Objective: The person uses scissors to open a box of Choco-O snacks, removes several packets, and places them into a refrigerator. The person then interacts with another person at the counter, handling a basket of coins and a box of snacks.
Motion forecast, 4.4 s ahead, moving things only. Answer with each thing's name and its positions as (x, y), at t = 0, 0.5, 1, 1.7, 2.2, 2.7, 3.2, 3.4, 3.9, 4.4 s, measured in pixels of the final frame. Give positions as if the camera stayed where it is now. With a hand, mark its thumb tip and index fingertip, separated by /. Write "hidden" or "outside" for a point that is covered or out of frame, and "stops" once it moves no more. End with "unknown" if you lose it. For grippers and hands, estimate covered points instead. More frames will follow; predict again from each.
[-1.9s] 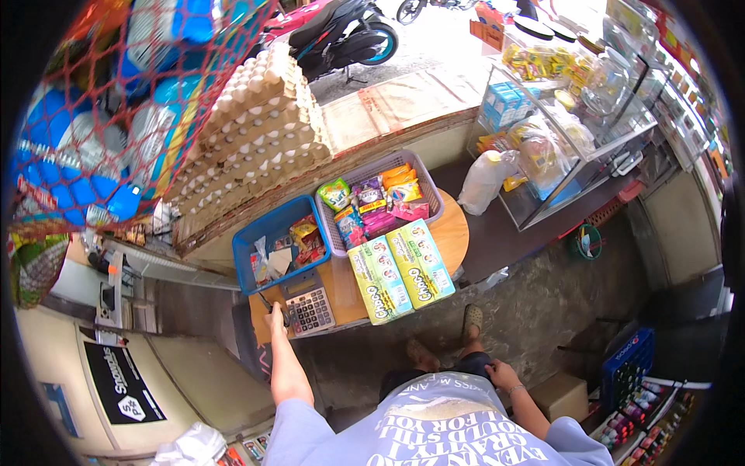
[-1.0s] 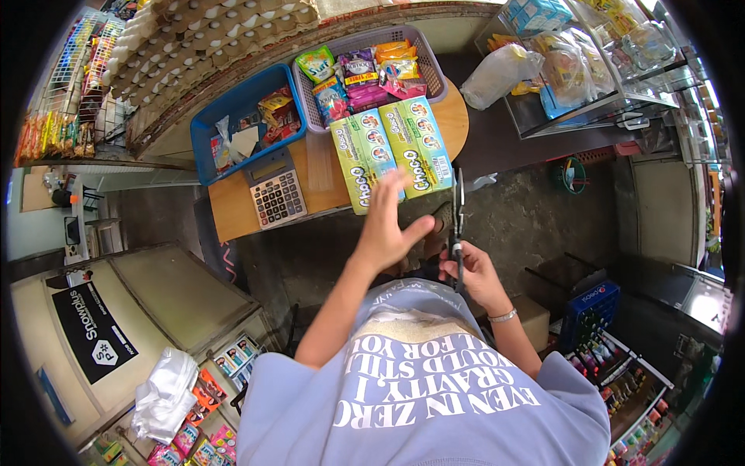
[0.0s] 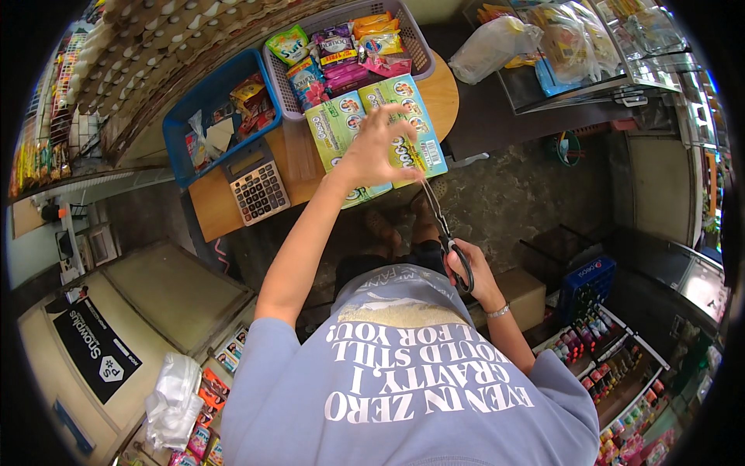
black-handled scissors: (447, 235) (442, 234) (440, 234) (436, 218) (431, 208) (439, 204) (438, 198) (430, 191) (424, 181) (425, 183)
left hand: (418, 169)/(410, 136) (397, 94)/(382, 80) (399, 97)/(383, 83) (384, 90)/(384, 80) (379, 90)/(383, 81) (391, 89)/(394, 82) (384, 92)/(387, 81) (389, 123)/(377, 96) (412, 183)/(397, 138) (416, 183)/(390, 132)
right hand: (448, 252)/(450, 264) (439, 252)/(450, 268) (436, 246)/(448, 267) (426, 233)/(448, 242) (418, 222)/(444, 235) (431, 205)/(448, 222) (431, 196)/(442, 212) (424, 202)/(442, 216) (415, 188)/(441, 206) (416, 189)/(442, 206)

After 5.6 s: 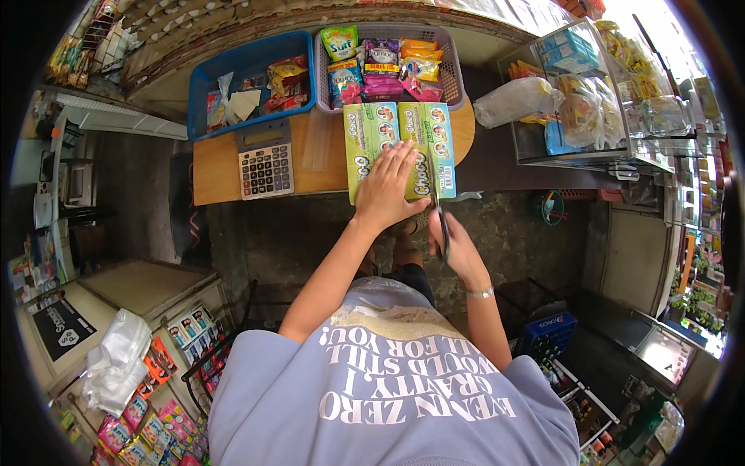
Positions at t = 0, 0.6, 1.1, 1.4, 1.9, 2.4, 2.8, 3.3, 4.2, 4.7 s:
black-handled scissors: (439, 210) (484, 168) (491, 165) (491, 165) (491, 165) (491, 165) (491, 165) (491, 165) (485, 170) (465, 234)
left hand: (427, 198)/(415, 151) (423, 199)/(431, 185) (424, 196)/(430, 185) (422, 199)/(429, 187) (431, 190)/(419, 152) (425, 150)/(404, 114) (421, 150)/(403, 116) (423, 152)/(408, 126) (420, 180)/(423, 161) (425, 177)/(420, 163)
right hand: (427, 216)/(433, 232) (478, 177)/(492, 177) (436, 201)/(444, 168) (437, 197)/(444, 168) (442, 189)/(449, 184) (453, 187)/(459, 186) (444, 189)/(456, 178) (443, 163)/(450, 141) (484, 185)/(493, 178) (472, 259)/(489, 236)

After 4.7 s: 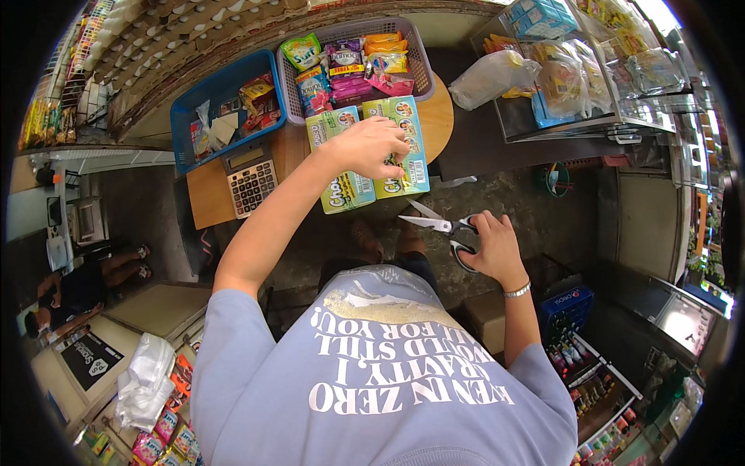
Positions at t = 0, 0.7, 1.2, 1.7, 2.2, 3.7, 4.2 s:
black-handled scissors: (448, 227) (451, 215) (450, 220) (445, 203) (441, 205) (441, 112) (454, 105)
left hand: (400, 175)/(394, 162) (391, 181)/(396, 165) (383, 187)/(402, 173) (382, 189)/(397, 174) (381, 187)/(391, 171) (395, 126)/(368, 98) (371, 114)/(367, 110)
right hand: (462, 250)/(476, 225) (470, 237)/(482, 214) (468, 243)/(480, 222) (471, 220)/(474, 193) (463, 216)/(461, 196) (462, 131)/(462, 104) (461, 126)/(480, 114)

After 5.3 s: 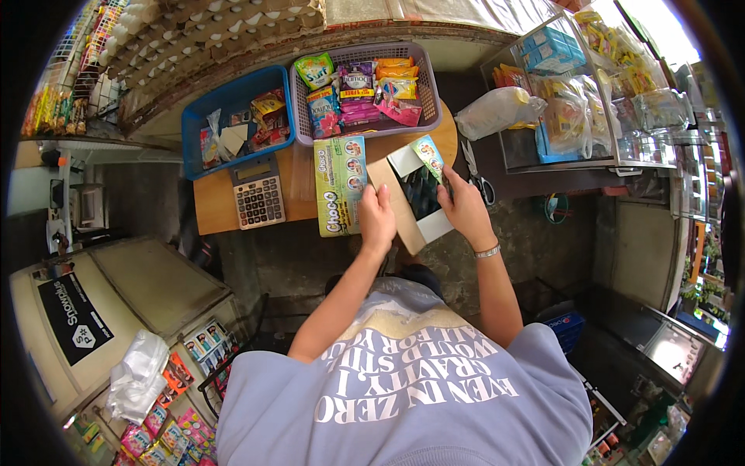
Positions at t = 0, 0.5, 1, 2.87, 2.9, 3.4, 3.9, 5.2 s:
black-handled scissors: (475, 175) (475, 175) hidden (413, 232) (411, 234) (486, 227) (483, 162) (483, 162)
green and blue Choc-O box: (416, 193) (430, 192) (433, 188) (431, 173) (429, 173) (424, 169) (420, 180) (427, 175)
left hand: (383, 185)/(383, 197) (412, 208)/(416, 207) (418, 214)/(421, 211) (408, 168)/(398, 157) (408, 167)/(399, 157) (386, 145)/(381, 152) (388, 201)/(388, 209) (405, 164)/(401, 128)
right hand: (440, 189)/(446, 171) (436, 176)/(429, 151) (444, 159)/(441, 150) (412, 252)/(431, 239) (413, 249)/(430, 236) (470, 238)/(488, 242) (478, 177)/(481, 177) (435, 228)/(428, 203)

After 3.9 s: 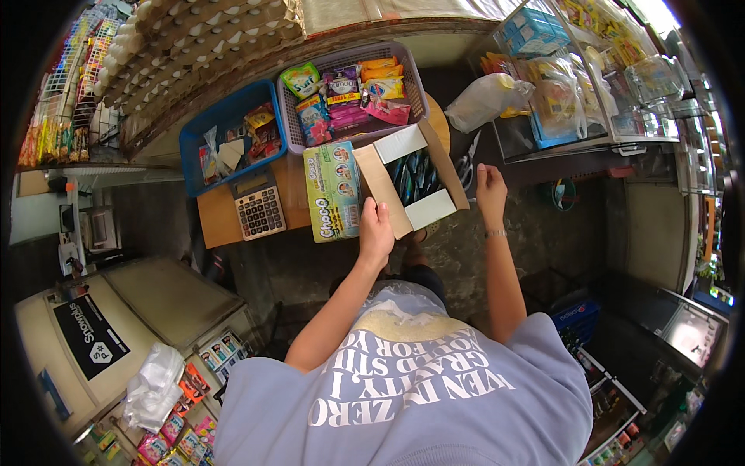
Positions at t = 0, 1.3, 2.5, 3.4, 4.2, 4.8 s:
green and blue Choc-O box: (413, 177) (419, 172) (415, 176) (418, 168) (407, 171) (376, 195)
bunch of Choc-O drink pouches: hidden hidden hidden hidden (468, 188) (406, 247)
left hand: (383, 201)/(383, 209) (396, 163)/(388, 127) (394, 131)/(391, 131) (351, 223)/(352, 221) (411, 227)/(409, 207) (393, 241)/(409, 231)
right hand: (475, 169)/(479, 169) (432, 225)/(422, 200) (434, 212)/(441, 224) (422, 201)/(437, 198) (500, 199)/(518, 209) (435, 210)/(439, 205)

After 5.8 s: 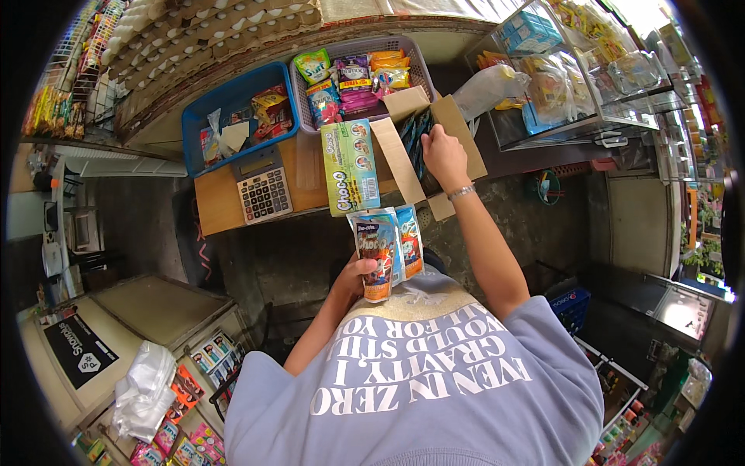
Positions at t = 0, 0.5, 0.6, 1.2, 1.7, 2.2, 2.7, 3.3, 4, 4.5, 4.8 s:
bunch of Choc-O drink pouches: (385, 248) (364, 230) (364, 225) (377, 239) (374, 235) (376, 230) (383, 225) (395, 237) (397, 241) (375, 245) (372, 245)
pair of Choc-O drink pouches: hidden (462, 141) (464, 162) (420, 232) (408, 220) (406, 217) (418, 211) hidden hidden hidden hidden
blue and orange Choc-O drink pouches: hidden hidden hidden hidden hidden (427, 162) (477, 181) (400, 239) (395, 244) (363, 252) (360, 252)
left hand: (372, 263)/(390, 238) (343, 242)/(388, 200) (340, 238)/(387, 184) (325, 239)/(371, 205) (336, 236)/(359, 218) (336, 227)/(359, 209) (345, 231)/(374, 207) (350, 244)/(383, 230) (351, 242)/(386, 230) (326, 249)/(361, 235) (318, 256)/(353, 240)
right hand: (423, 138)/(435, 138) (488, 146)/(496, 144) (498, 166)/(505, 161) (390, 188)/(396, 173) (412, 151)/(425, 157) (427, 165)/(439, 149) (512, 170)/(507, 141) (395, 196)/(412, 170) (447, 180)/(451, 160) (396, 129)/(419, 127) (413, 130)/(420, 128)

